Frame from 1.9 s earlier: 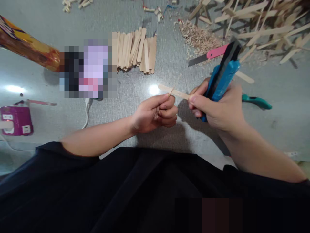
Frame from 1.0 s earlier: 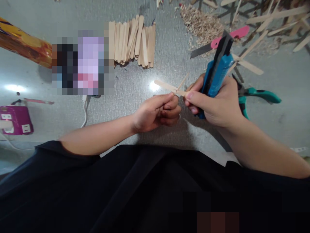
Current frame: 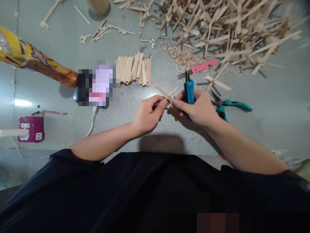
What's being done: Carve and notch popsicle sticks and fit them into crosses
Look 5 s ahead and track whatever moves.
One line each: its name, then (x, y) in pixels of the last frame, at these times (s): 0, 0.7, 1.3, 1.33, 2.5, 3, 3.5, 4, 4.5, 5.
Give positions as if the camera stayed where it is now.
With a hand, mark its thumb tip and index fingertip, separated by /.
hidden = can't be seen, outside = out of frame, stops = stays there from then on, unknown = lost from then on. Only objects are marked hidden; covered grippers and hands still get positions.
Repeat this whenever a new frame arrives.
blue utility knife: (189, 93) (188, 95) (192, 93) (191, 94) (193, 93) (200, 89) (203, 84) (201, 83) (204, 83) (237, 70)
popsicle stick cross: (168, 97) (168, 100) (169, 101) (169, 101) (170, 102) (168, 100) (163, 94) (147, 95) stops
left hand: (173, 100)/(169, 107) (173, 101)/(170, 111) (174, 102)/(169, 112) (174, 102)/(169, 112) (174, 104)/(170, 114) (173, 101)/(169, 111) (161, 96)/(159, 106) (143, 77)/(138, 85) (139, 73)/(136, 78) (163, 112)/(160, 112)
right hand: (167, 103)/(176, 106) (168, 103)/(177, 105) (173, 99)/(177, 99) (172, 99)/(176, 100) (172, 100)/(177, 102) (174, 99)/(180, 100) (178, 92)/(186, 91) (178, 90)/(186, 88) (181, 85)/(189, 85) (211, 64)/(213, 74)

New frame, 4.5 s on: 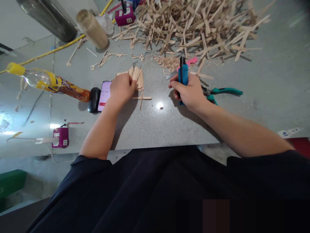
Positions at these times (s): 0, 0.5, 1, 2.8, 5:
blue utility knife: (183, 78) (201, 61) (213, 52) (186, 76) hidden
single popsicle stick: hidden (165, 113) (179, 113) (156, 119) (157, 120)
left hand: (134, 82)/(132, 87) (158, 110)/(157, 111) (171, 110)/(170, 111) (150, 128)/(154, 129) (155, 127)/(157, 111)
right hand: (165, 84)/(172, 82) (178, 62)/(185, 69) (188, 56)/(195, 60) (185, 79)/(191, 48) unknown

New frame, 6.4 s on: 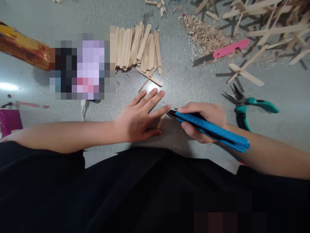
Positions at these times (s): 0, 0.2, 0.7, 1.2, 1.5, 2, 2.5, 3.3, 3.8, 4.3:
blue utility knife: (209, 129) (202, 136) (199, 131) (196, 136) (197, 136) (199, 132) (201, 130) (212, 133) (197, 151) (219, 136)
single popsicle stick: (162, 118) (162, 120) (163, 119) (162, 119) (163, 119) (163, 119) (163, 119) (162, 120) (166, 111) (167, 109)
left hand: (158, 130)/(169, 107) (158, 130)/(169, 106) (159, 131)/(169, 105) (157, 131)/(170, 106) (157, 131)/(170, 106) (160, 131)/(171, 107) (161, 132)/(170, 107) (162, 133)/(169, 106) (161, 132)/(170, 98) (157, 119)/(162, 110)
right hand: (181, 124)/(176, 115) (178, 128)/(172, 122) (176, 126)/(169, 119) (175, 129)/(168, 124) (175, 130)/(169, 124) (176, 126)/(167, 120) (180, 125)/(167, 118) (185, 124)/(175, 121) (174, 141)/(167, 135) (192, 125)/(187, 113)

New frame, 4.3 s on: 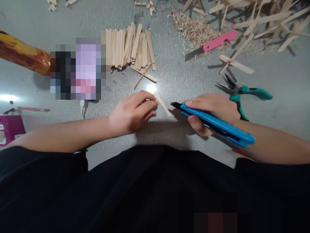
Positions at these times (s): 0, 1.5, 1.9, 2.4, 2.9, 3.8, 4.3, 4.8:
blue utility knife: (214, 124) (182, 123) (183, 123) (183, 122) (183, 122) (182, 121) (182, 121) (183, 123)
left hand: (155, 114)/(159, 105) (157, 136)/(169, 110) (159, 136)/(167, 110) (158, 137)/(168, 111) (160, 138)/(167, 109) (162, 138)/(173, 102) (162, 141)/(174, 101) (162, 138)/(174, 103)
right hand: (187, 116)/(182, 105) (167, 115)/(164, 106) (167, 115)/(164, 107) (167, 115)/(165, 107) (167, 113)/(165, 106) (168, 114)/(166, 105) (169, 114)/(167, 106) (169, 116)/(167, 109)

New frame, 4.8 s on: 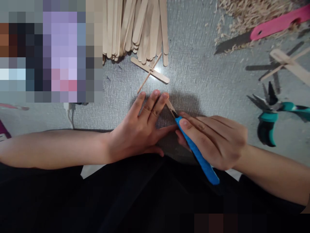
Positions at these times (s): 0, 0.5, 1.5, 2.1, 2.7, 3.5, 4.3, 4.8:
blue utility knife: (196, 150) (198, 149) (220, 156) (213, 166) stops
single popsicle stick: (172, 109) (171, 109) (173, 123) (171, 134) (171, 133) (169, 131) (170, 133) (171, 133)
left hand: (164, 149)/(187, 116) (161, 148)/(184, 116) (148, 143)/(173, 132) (154, 150)/(170, 142) (154, 150)/(170, 142) (158, 135)/(157, 133) (160, 136)/(156, 136) (158, 137)/(153, 138)
right hand: (177, 132)/(177, 125) (177, 131)/(178, 125) (189, 138)/(182, 140) (181, 141)/(186, 143) (184, 141)/(185, 147) (185, 148)/(184, 145) (182, 145)/(187, 148) (182, 143)/(190, 151)

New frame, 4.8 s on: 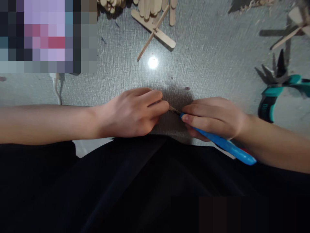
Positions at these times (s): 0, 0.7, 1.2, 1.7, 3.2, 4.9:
blue utility knife: (217, 138) (217, 141) (211, 142) (210, 140) hidden (274, 17)
single popsicle stick: (172, 109) (172, 109) (168, 108) (167, 110) (167, 111) (175, 55)
left hand: (158, 114)/(153, 116) (159, 113)/(155, 115) (161, 115)/(153, 113) (159, 123)/(177, 96) (169, 128)/(171, 100) (192, 66)/(164, 80)
right hand: (184, 120)/(190, 129) (186, 120)/(191, 129) (185, 122)/(185, 125) (183, 122)/(180, 124) unknown

